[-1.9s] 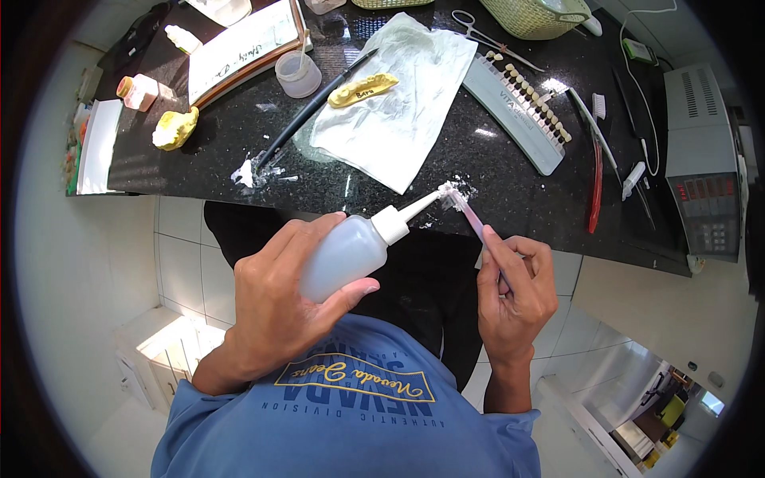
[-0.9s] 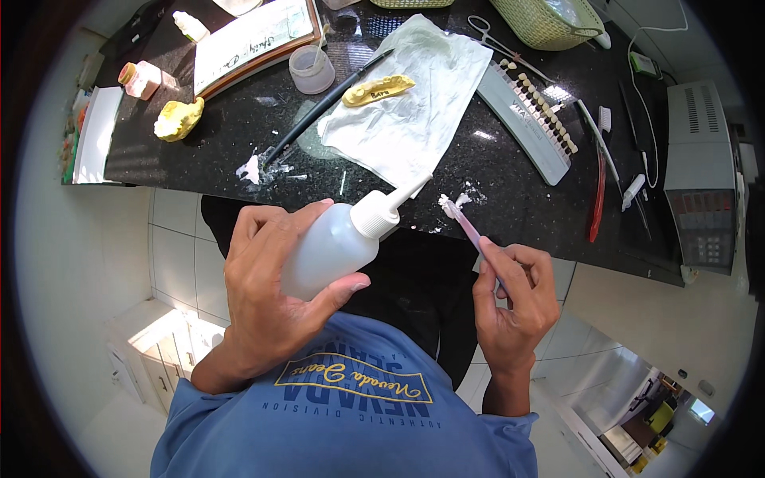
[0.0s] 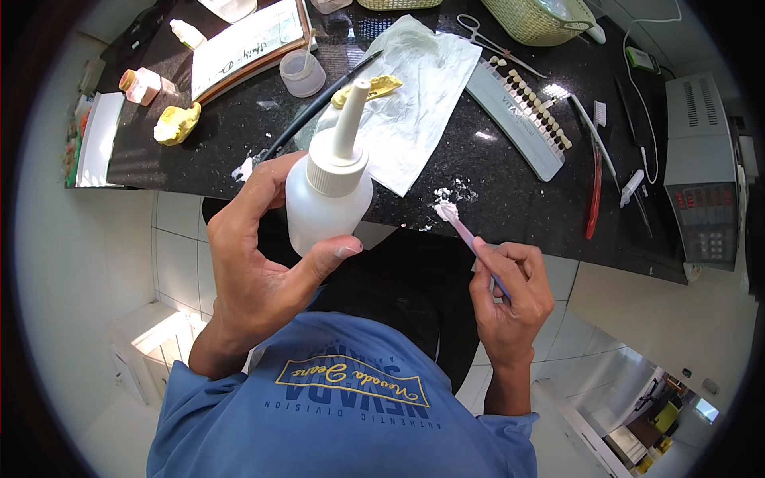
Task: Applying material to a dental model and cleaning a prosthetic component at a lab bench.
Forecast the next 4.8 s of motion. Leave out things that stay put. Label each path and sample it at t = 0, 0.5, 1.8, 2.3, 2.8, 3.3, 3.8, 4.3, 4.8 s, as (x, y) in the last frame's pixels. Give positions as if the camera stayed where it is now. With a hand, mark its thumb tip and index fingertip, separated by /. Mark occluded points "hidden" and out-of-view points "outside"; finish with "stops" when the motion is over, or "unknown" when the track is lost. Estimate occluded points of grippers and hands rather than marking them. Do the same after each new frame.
translucent squeeze bottle with white nozzle: (330, 191) (336, 219) (592, 55) (579, 61) stops
pink and purple spatula: (476, 249) (483, 249) (495, 245) (482, 236) (464, 232) (487, 230) (478, 224) (475, 223) (474, 235)
left hand: (359, 242)/(316, 160) (363, 266)/(323, 190) (590, 79)/(571, 43) (402, 91)/(414, 40) (337, 267)/(326, 229) (351, 262)/(341, 237) (168, 227)/(165, 220) (237, 260)/(263, 264) (300, 272)/(318, 294)
right hand: (484, 266)/(481, 243) (488, 263)/(487, 238) (502, 258)/(504, 233) (489, 249)/(488, 224) (473, 259)/(472, 229) (497, 249)/(496, 232) (489, 239)/(487, 223) (487, 237)/(481, 219) (482, 244)/(476, 229)

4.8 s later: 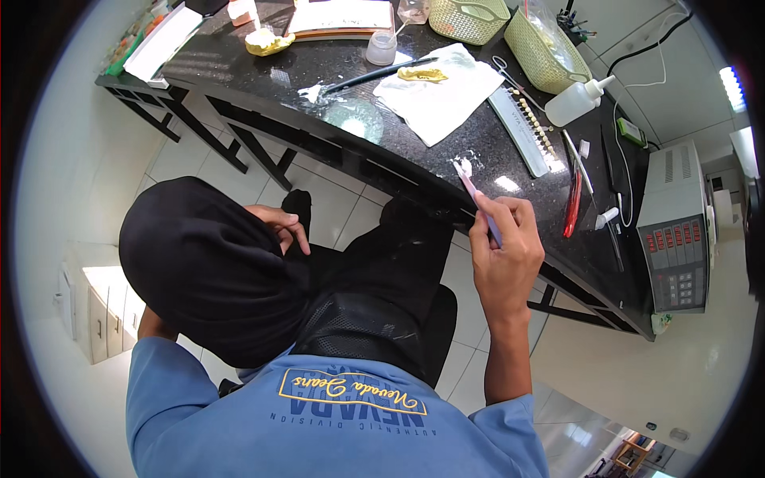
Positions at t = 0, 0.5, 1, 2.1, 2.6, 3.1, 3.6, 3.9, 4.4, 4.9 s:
pink and purple spatula: (479, 202) (497, 218) (501, 221) (476, 237) (493, 227) (504, 223) (491, 220) (491, 231) (479, 232) (491, 230)
left hand: (299, 220)/(304, 254) (331, 227)/(336, 240) (402, 309)/(439, 307) (359, 233)/(359, 225) (333, 224)/(338, 217) (335, 223)/(340, 218) (333, 231)/(336, 229) (333, 235)/(336, 234) (332, 245)/(336, 243) (333, 257)/(337, 255)
right hand: (483, 214)/(482, 194) (504, 225)/(505, 197) (505, 233)/(501, 202) (476, 244)/(480, 216) (490, 233)/(491, 205) (502, 234)/(505, 207) (496, 231)/(496, 201) (494, 243)/(495, 212) (482, 249)/(483, 214) (495, 240)/(497, 208)

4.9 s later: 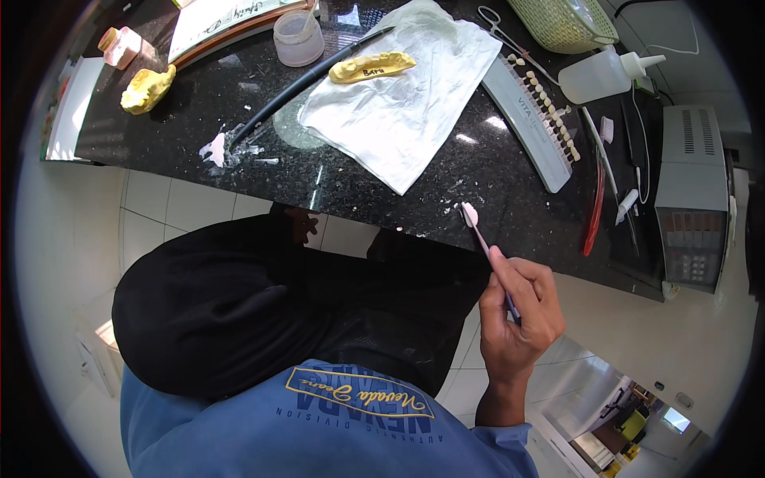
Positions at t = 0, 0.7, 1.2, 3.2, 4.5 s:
pink and purple spatula: (491, 258) (493, 258) (525, 234) (548, 204) (548, 204)
left hand: (323, 258)/(327, 253) (326, 278)/(331, 272) (314, 252)/(319, 244) (68, 239)/(90, 236) (557, 375)/(562, 366)
right hand: (497, 275)/(499, 249) (500, 270)/(505, 245) (533, 252)/(539, 235) (629, 311)/(625, 305) (687, 377)/(685, 374)

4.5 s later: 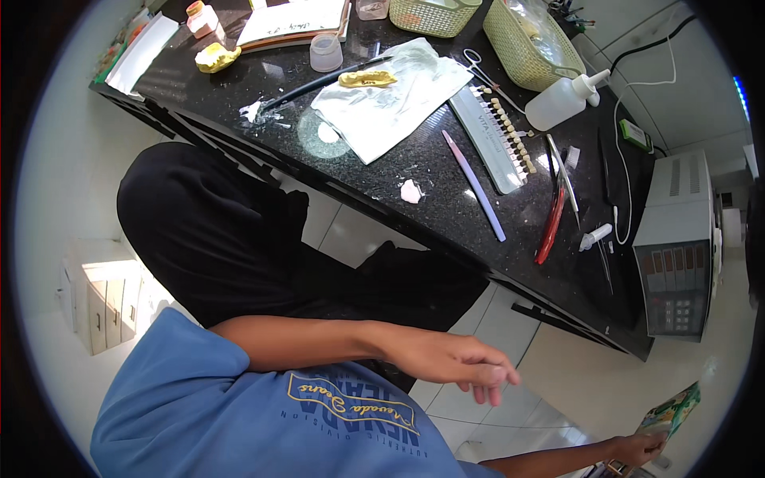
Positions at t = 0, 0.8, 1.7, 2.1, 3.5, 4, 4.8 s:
green tissue pack: (669, 415) (524, 266) (520, 258) (539, 289) (522, 270) (510, 261) (546, 269)
white tissue sheet: hidden hidden hidden hidden (573, 297) (568, 314) (610, 339)
left hand: (501, 376)/(513, 382) (454, 227)/(547, 247) (445, 231)/(529, 242) (478, 341)/(528, 296) (471, 248)/(531, 254) (468, 222)/(526, 236) (569, 299)/(567, 261)
right hand: (666, 434)/(665, 433) (518, 385)/(533, 355) (533, 314)/(563, 283) (518, 327)/(546, 296) (563, 320)/(583, 319) (554, 360)/(573, 361) (652, 342)/(637, 323)

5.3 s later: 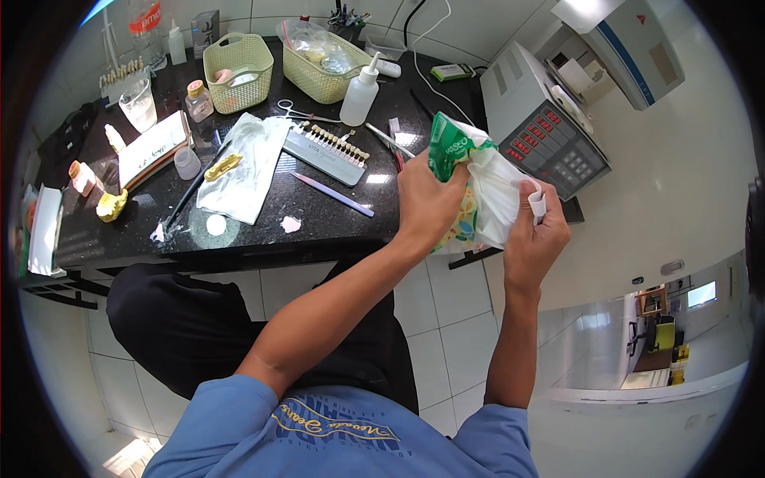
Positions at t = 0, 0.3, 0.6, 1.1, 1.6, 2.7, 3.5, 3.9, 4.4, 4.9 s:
green tissue pack: (460, 182) (476, 143) (481, 95) (437, 97) stops
white tissue sheet: (502, 197) (558, 233) (583, 283) (489, 190) (378, 134) (285, 114) stops
yellow dental model with black writing: (222, 166) (222, 166) (222, 166) (222, 166) (222, 166) (226, 177) (212, 175) (207, 173) (209, 182) (186, 184)
left hand: (467, 164)/(461, 165) (472, 120)/(466, 119) (472, 67)/(443, 79) (444, 7)/outside (186, 157)/(192, 154) (209, 199)/(215, 174) (189, 193)/(206, 171) (183, 191)/(202, 171) (174, 170)/(204, 164) (176, 197)/(195, 172)
right hand: (528, 182)/(524, 183) (616, 257)/(607, 254) (634, 305)/(624, 302) (537, 156)/(529, 156) (403, 160)/(423, 112) (247, 170)/(246, 160) (230, 167)/(233, 161) (226, 165)/(228, 158) (222, 168)/(219, 159) (228, 162)/(220, 151)

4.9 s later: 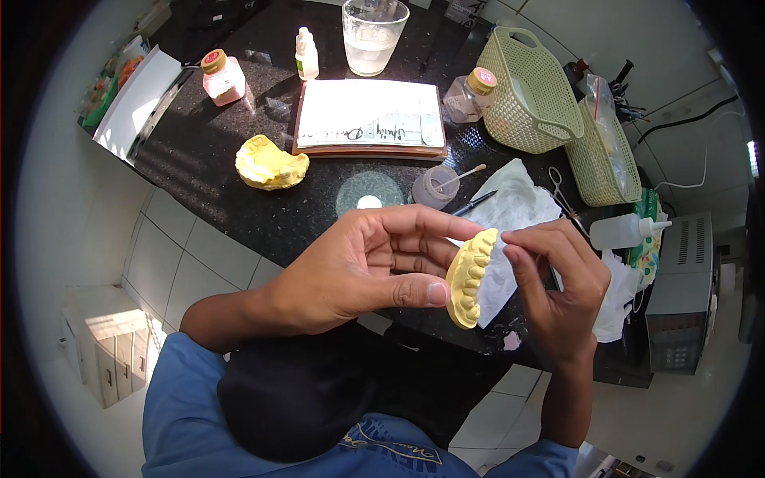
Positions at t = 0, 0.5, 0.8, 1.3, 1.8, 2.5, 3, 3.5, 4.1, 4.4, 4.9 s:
yellow dental model with black writing: (470, 277) (444, 237) (440, 233) (470, 256) (511, 287) (487, 273) hidden hidden (472, 273) stops
long black brush: (472, 204) (474, 200) (482, 206) (593, 282) (580, 298) (572, 292) (578, 310) (602, 348) (561, 369) (558, 371) (555, 372)
small ivory dental crown: hidden hidden hidden hidden hidden (521, 288) (525, 310) (511, 311) (479, 351) (489, 347) (488, 344)
left hand: (453, 299)/(469, 241) (430, 276)/(427, 212) (427, 276)/(421, 206) (459, 291)/(464, 212) (498, 319)/(513, 244) (474, 300)/(499, 241) (511, 325)/(534, 306) (499, 316)/(513, 301) (459, 356)/(475, 339) (474, 351)/(481, 308) (475, 351)/(480, 309)
right hand: (511, 251)/(513, 235) (444, 257)/(437, 237) (459, 252)/(455, 238) (590, 287)/(599, 272) (526, 310)/(539, 262) (525, 295)/(536, 277) (531, 316)/(547, 308) (628, 387)/(601, 332) (549, 364)/(556, 353) (547, 364)/(555, 357) (541, 367)/(551, 359)

